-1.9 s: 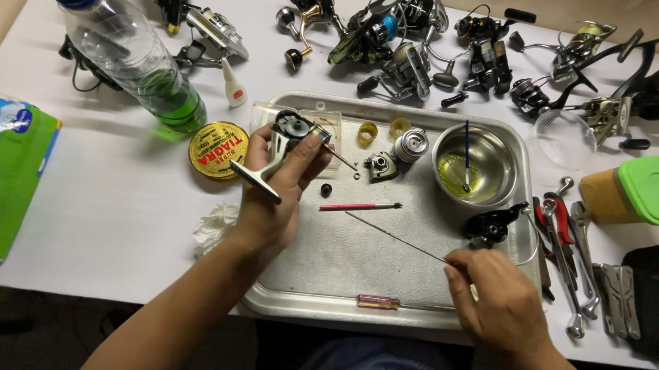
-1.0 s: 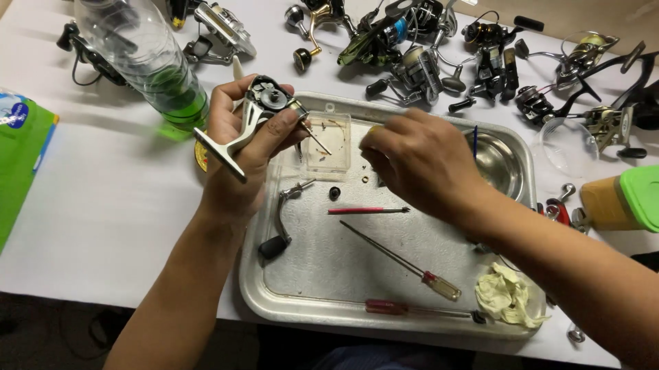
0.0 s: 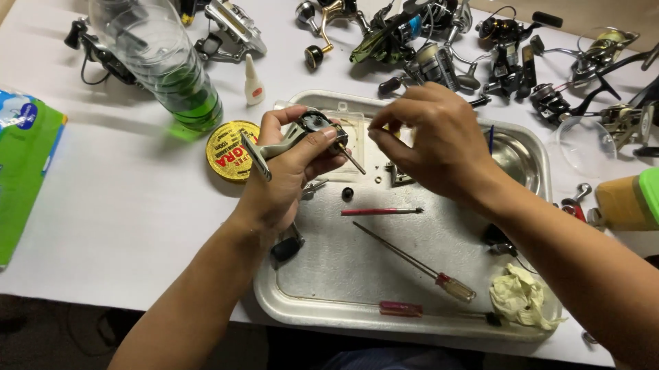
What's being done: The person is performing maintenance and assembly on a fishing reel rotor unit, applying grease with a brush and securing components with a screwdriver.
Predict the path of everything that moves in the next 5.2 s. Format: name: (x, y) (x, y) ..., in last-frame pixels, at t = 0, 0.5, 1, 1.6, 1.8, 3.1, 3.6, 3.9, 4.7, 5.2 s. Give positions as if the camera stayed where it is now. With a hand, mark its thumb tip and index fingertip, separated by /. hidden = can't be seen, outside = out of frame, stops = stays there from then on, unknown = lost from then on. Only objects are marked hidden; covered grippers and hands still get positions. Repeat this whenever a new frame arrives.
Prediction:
silver fishing reel body: (304, 133) (377, 168) (378, 176) stops
long screwdriver with red and clear handle: (415, 262) (415, 262) (415, 262) (415, 262) (421, 266) (461, 262) (460, 261) (459, 263) (458, 260) (454, 257)
left hand: (328, 131)/(305, 115) (409, 170)/(385, 153) (420, 176)/(384, 160) (417, 182)/(380, 165) (410, 185)/(378, 161) (406, 180)/(372, 157) stops
right hand: (374, 130)/(377, 129) (432, 204)/(429, 198) (429, 203)/(424, 196) (442, 214)/(441, 211) (448, 279)/(454, 264) (503, 295)/(511, 286) (501, 295)/(511, 285) (500, 295)/(509, 289) (496, 285)/(490, 278) (494, 281)/(490, 285)

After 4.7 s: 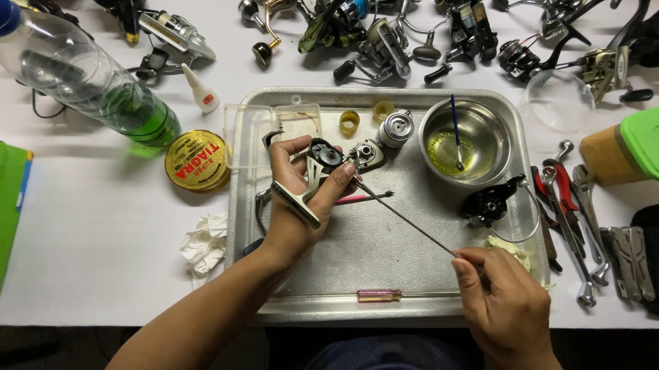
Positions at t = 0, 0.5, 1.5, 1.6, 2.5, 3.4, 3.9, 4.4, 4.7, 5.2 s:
left hand: (349, 168)/(313, 145) (347, 166)/(311, 146) (347, 167)/(310, 144) (347, 166)/(310, 143) (342, 165)/(316, 132) stops
right hand: (460, 262)/(458, 254) (461, 258)/(460, 262) (444, 259)/(463, 249) (451, 253)/(454, 259) (448, 256)/(459, 233) (459, 250)/(450, 252) (442, 255)/(456, 248) (458, 251)/(446, 264) (462, 248)/(452, 263) (456, 252)/(443, 268)

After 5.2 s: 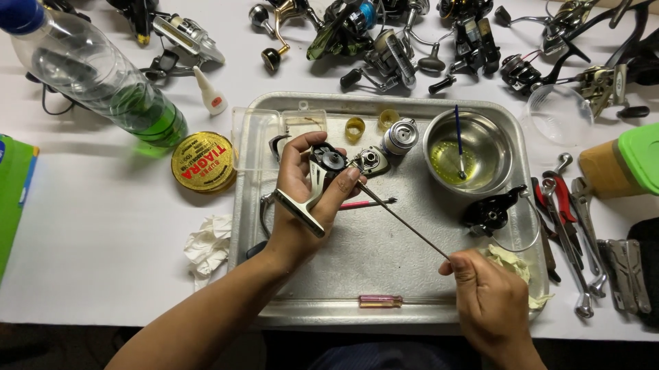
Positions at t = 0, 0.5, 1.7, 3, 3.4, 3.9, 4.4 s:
silver fishing reel body: (322, 170) (247, 140) (211, 135) (240, 130) (236, 127) (269, 136) (302, 150)
long screwdriver with red and clear handle: (432, 247) (406, 261) (399, 269) stops
left hand: (355, 173)/(327, 140) (281, 130)/(240, 112) (241, 120)/(211, 98) (259, 126)/(222, 89) (260, 124)/(216, 105) (287, 136)/(254, 116) (325, 156)/(297, 130)
right hand: (458, 259)/(444, 274) (426, 275)/(430, 267) (285, 135)/(284, 133) (308, 115)/(308, 115) (286, 128)/(301, 121) (328, 106)/(330, 103) (341, 169)/(339, 168)

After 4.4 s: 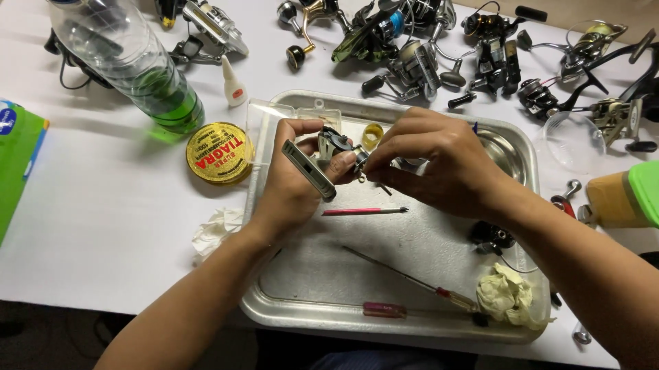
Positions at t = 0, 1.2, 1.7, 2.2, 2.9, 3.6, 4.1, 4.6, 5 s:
silver fishing reel body: (328, 150) (335, 153) (340, 156) (346, 155) stops
long screwdriver with red and clear handle: (411, 279) (411, 279) (411, 279) (417, 278) (415, 279) (472, 259) (462, 249) stops
left hand: (352, 158)/(324, 129) (362, 174)/(331, 132) (369, 178)/(336, 135) (373, 177)/(339, 136) stops
right hand: (368, 173)/(367, 172) (365, 173)/(372, 167) (421, 173)/(424, 163) (447, 293)/(454, 291) (449, 300)/(457, 292) (509, 293)/(511, 280) (489, 276)/(491, 264) stops

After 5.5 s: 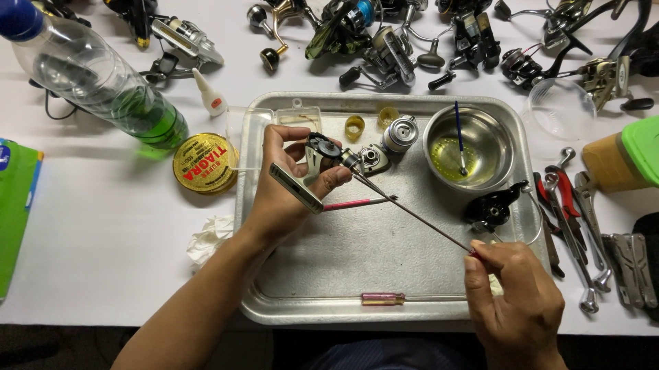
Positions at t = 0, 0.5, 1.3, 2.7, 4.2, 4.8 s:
silver fishing reel body: (318, 157) (316, 158) (326, 175) (327, 180) (329, 188) (332, 194)
long screwdriver with red and clear handle: (446, 235) (442, 236) (437, 240) (439, 242) (442, 249) (440, 252)
left hand: (347, 172)/(309, 137) (345, 172)/(307, 135) (357, 204)/(315, 140) (357, 203)/(314, 142) (353, 211)/(313, 149) (357, 216)/(333, 161)
right hand: (474, 260)/(477, 247) (466, 260)/(473, 250) (473, 251)/(455, 263) (456, 261)/(462, 252) (453, 271)/(464, 257) (470, 256)/(451, 273)

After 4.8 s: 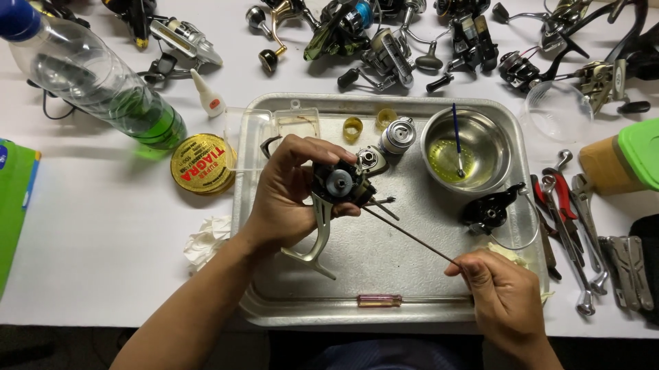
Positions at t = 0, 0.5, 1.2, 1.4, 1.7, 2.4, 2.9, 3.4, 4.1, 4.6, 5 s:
silver fishing reel body: (331, 195) (330, 195) (327, 205) (329, 207) (330, 211) (321, 209) (318, 210) (324, 211) (321, 203) (321, 206) (324, 210)
long screwdriver with red and clear handle: (439, 254) (440, 254) (438, 249) (436, 256) (437, 252) (431, 258) (427, 261) (429, 261) (442, 238) stops
left hand: (355, 217)/(332, 163) (361, 215)/(339, 154) (369, 220)/(356, 178) (370, 223)/(358, 182) (372, 234)/(354, 177) (356, 211)/(337, 174) (348, 202)/(326, 180) (353, 204)/(331, 187) (348, 196)/(317, 177) (350, 200)/(319, 179) (354, 202)/(327, 185)
right hand: (468, 258)/(449, 274) (460, 271)/(464, 265) (465, 262)/(459, 252) (460, 269)/(448, 273) (459, 262)/(448, 247) (448, 269)/(439, 252) (448, 273)/(437, 255) (447, 277)/(435, 262) (475, 247)/(468, 239) (467, 247)/(460, 238) (463, 248)/(458, 237)

